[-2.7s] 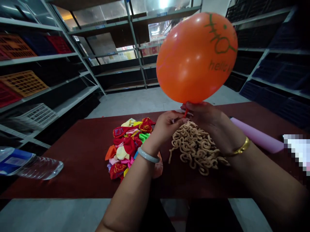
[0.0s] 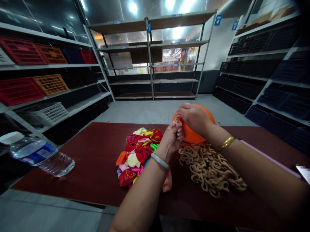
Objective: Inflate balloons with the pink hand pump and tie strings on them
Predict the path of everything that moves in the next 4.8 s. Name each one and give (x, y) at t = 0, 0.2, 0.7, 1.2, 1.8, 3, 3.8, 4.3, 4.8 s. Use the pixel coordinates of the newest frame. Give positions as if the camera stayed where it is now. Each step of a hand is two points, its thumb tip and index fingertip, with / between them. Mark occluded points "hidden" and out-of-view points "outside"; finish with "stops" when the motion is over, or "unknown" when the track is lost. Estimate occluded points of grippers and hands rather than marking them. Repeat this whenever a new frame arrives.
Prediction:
orange Hello Kitty balloon: (195, 126) (189, 113) (188, 102) (169, 97) (177, 114) (189, 109) (187, 110) (187, 105) (187, 107)
short tan string: (177, 122) (178, 120) (171, 119) (174, 122) (182, 122) (185, 131) (190, 129) (191, 130) (193, 130)
left hand: (184, 125)/(180, 125) (186, 125)/(180, 128) (179, 120)/(176, 122) (180, 124)/(176, 123) (180, 121)/(178, 125) (187, 126)/(189, 128) (187, 125)/(190, 128) (189, 127)/(191, 131) (191, 128)/(193, 131)
right hand: (179, 115)/(176, 118) (174, 107)/(170, 107) (180, 127)/(177, 133) unknown

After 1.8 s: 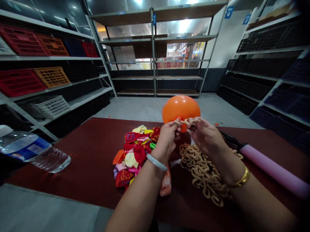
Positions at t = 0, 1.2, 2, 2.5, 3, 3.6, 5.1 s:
orange Hello Kitty balloon: (181, 112) (195, 107) (193, 109) (192, 103) (193, 105) (194, 102) (194, 107)
short tan string: (186, 122) (189, 132) (194, 130) (196, 131) (198, 131) (197, 131) (204, 128)
left hand: (184, 121)/(181, 125) (192, 126)/(194, 129) (192, 125)/(195, 129) (194, 128)/(195, 132) (196, 129)/(198, 132) (196, 128)/(196, 133) (202, 132)/(202, 137)
right hand: (196, 121)/(193, 125) (191, 130)/(193, 128) (196, 127)/(196, 127) (198, 128)/(200, 128) (199, 129)/(199, 129) (200, 128)/(201, 129) (214, 120)/(216, 119)

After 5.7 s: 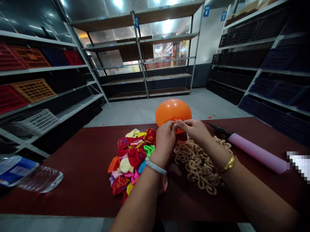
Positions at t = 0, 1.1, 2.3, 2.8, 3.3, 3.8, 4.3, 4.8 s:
orange Hello Kitty balloon: (173, 114) (164, 114) hidden hidden hidden hidden hidden hidden
red balloon with gold print: hidden hidden (177, 121) (176, 122) (155, 122) (146, 124) (150, 121) (152, 121)
pink hand pump: (251, 150) (251, 150) (251, 150) (251, 150) (218, 120) (186, 132) (189, 131) (191, 131)
left hand: (177, 124)/(179, 126) (155, 116)/(155, 113) (177, 125)/(177, 128) (173, 121)/(174, 121) (152, 119)/(155, 120) (147, 117)/(152, 119) (155, 116)/(158, 116) (158, 116)/(161, 118)
right hand: (178, 122)/(181, 129) (158, 135)/(160, 132) (178, 117)/(177, 122) (222, 125)/(222, 124) (214, 128)/(215, 116) (190, 138)/(185, 125) (194, 138)/(188, 124) (193, 138)/(188, 124)

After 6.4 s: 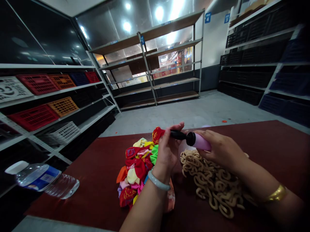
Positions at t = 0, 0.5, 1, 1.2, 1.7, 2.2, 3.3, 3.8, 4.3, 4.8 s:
red balloon with gold print: (158, 135) (149, 143) (129, 140) (143, 140) (116, 142) (143, 141) (125, 140) (133, 142) (115, 139) (133, 137)
pink hand pump: (200, 142) (192, 150) (193, 151) (193, 151) (203, 145) (194, 152) (199, 148) (204, 146) (209, 134) (197, 134)
left hand: (169, 128)/(178, 127) (155, 128)/(160, 142) (143, 128)/(150, 140) (157, 130)/(165, 143) (134, 128)/(141, 141) (160, 131)/(169, 144) (148, 127)/(157, 141) (155, 129)/(164, 142) (141, 123)/(148, 135) (158, 125)/(164, 135)
right hand: (201, 147)/(193, 132) (192, 155)/(189, 140) unknown

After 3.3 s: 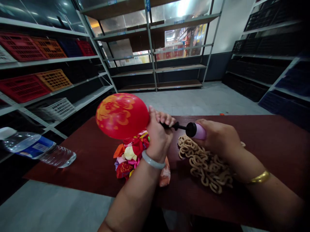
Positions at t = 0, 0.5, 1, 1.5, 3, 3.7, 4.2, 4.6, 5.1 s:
red balloon with gold print: (123, 116) (131, 120) (111, 114) (131, 115) (108, 121) (80, 119) (128, 119) (98, 118) (127, 121)
pink hand pump: (201, 132) (206, 131) (212, 120) (198, 119) (211, 119) (203, 121) (199, 127) (206, 121) (196, 128)
left hand: (150, 105)/(158, 121) (156, 109)/(164, 123) (141, 101)/(148, 114) (159, 105)/(165, 117) (138, 105)/(146, 118) (125, 102)/(136, 118) (158, 110)/(165, 123) (136, 105)/(143, 117) (158, 113)/(163, 123)
right hand: (192, 136)/(196, 126) (197, 134)/(200, 123) (204, 122)/(204, 114) (190, 122)/(191, 116) (202, 122)/(202, 114) (194, 126)/(196, 117) (191, 129)/(191, 121) (198, 125)/(198, 117) (189, 130)/(190, 123)

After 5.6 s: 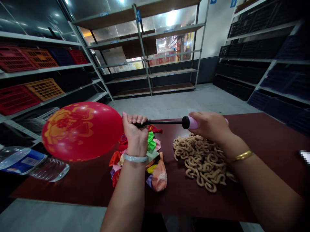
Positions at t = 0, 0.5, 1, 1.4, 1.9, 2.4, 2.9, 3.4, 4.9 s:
red balloon with gold print: (82, 131) (120, 126) (85, 132) (114, 127) (80, 134) (118, 127) (89, 132) (120, 126) (137, 101)
pink hand pump: (197, 123) (190, 129) (199, 123) (190, 130) (199, 124) (188, 130) (197, 125) (189, 131) (240, 137)
left hand: (126, 112)/(132, 123) (153, 116)/(159, 127) (127, 113)/(133, 124) (152, 115)/(158, 128) (123, 113)/(132, 125) (150, 116)/(158, 127) (126, 114)/(135, 125) (152, 117)/(159, 128) (165, 115)/(166, 126)
right hand: (191, 127)/(191, 120) (183, 133)/(183, 126) (191, 127)/(191, 120) (182, 133)/(183, 125) (191, 129)/(192, 122) (181, 135)/(182, 126) (190, 130)/(192, 124) (181, 135)/(183, 127) (217, 126)/(221, 121)

